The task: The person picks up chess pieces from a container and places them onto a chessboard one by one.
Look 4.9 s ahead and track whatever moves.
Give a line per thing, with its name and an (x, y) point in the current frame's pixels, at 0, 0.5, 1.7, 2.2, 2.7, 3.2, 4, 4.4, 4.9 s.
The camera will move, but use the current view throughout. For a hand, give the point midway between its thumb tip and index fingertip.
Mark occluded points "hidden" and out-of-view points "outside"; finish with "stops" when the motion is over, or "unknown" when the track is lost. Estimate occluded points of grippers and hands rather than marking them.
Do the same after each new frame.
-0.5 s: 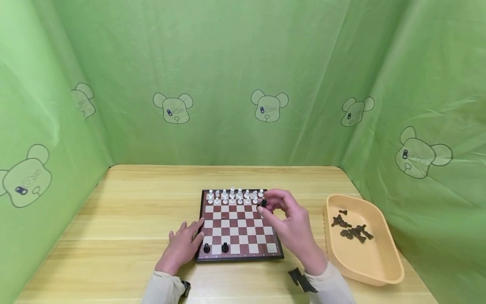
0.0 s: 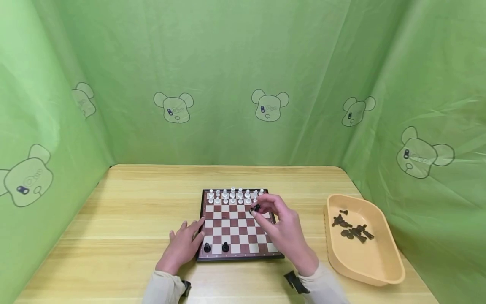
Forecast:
tall black chess piece: (255, 209) (249, 218) (246, 244) stops
right hand: (267, 206) (260, 214) (254, 237) (252, 240) (252, 240) (252, 242) (304, 207) (348, 195) (357, 211)

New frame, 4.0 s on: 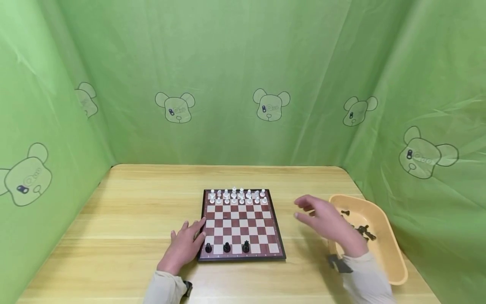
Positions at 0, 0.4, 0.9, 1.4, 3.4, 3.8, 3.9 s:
black chess rook: (348, 234) (348, 234) (348, 234) hidden (349, 220) (347, 217) (343, 215)
right hand: (306, 207) (350, 196) (359, 212) (351, 223) (357, 222) (355, 216) (351, 215)

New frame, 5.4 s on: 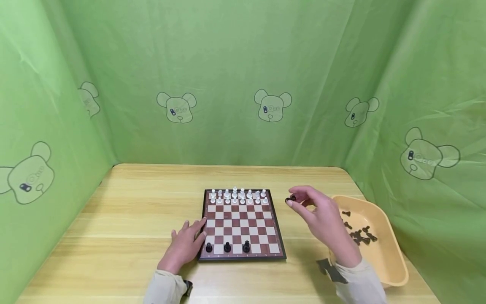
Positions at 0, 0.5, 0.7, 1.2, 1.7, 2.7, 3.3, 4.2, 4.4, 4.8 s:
black chess rook: (291, 199) (301, 194) (307, 194) (316, 195) (314, 196) (284, 218) (278, 233) (277, 245) stops
right hand: (300, 196) (311, 194) (316, 193) (325, 193) (323, 194) (293, 215) (286, 229) (284, 241) stops

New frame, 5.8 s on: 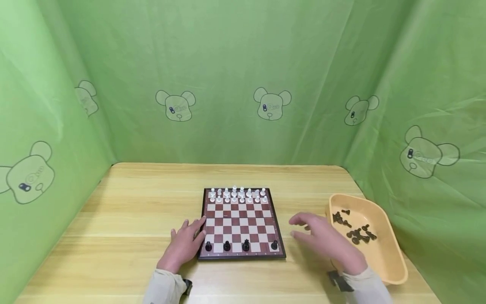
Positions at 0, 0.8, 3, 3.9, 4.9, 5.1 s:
black chess pawn: hidden hidden hidden (332, 202) (311, 191) (310, 189)
right hand: (301, 225) (358, 211) (361, 221) (341, 196) (325, 190) (325, 190)

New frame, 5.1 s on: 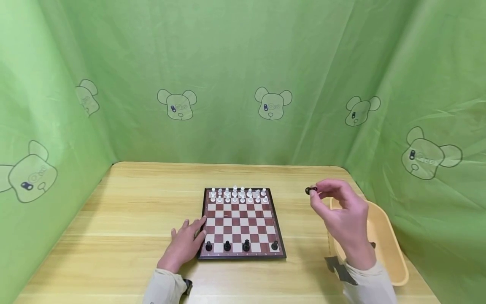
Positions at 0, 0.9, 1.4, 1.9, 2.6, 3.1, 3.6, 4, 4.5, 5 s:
black chess pawn: (311, 190) (313, 190) (293, 194) (282, 200) (272, 213) (271, 222) (272, 233) (273, 236) stops
right hand: (326, 191) (330, 192) (309, 197) (296, 201) (286, 212) (284, 220) (285, 230) (285, 234) (285, 235) (298, 223)

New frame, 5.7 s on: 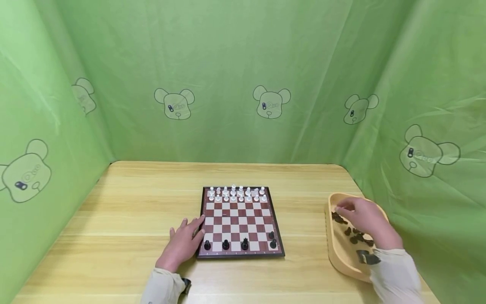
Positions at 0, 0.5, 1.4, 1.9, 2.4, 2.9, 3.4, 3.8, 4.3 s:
black chess pawn: (348, 231) (348, 231) (350, 230) (348, 226) (348, 225) (346, 207) (327, 190) (304, 183) (298, 184)
right hand: (345, 206) (360, 217) (362, 232) (363, 229) (364, 222) (355, 202) (340, 184) (323, 179) (314, 184)

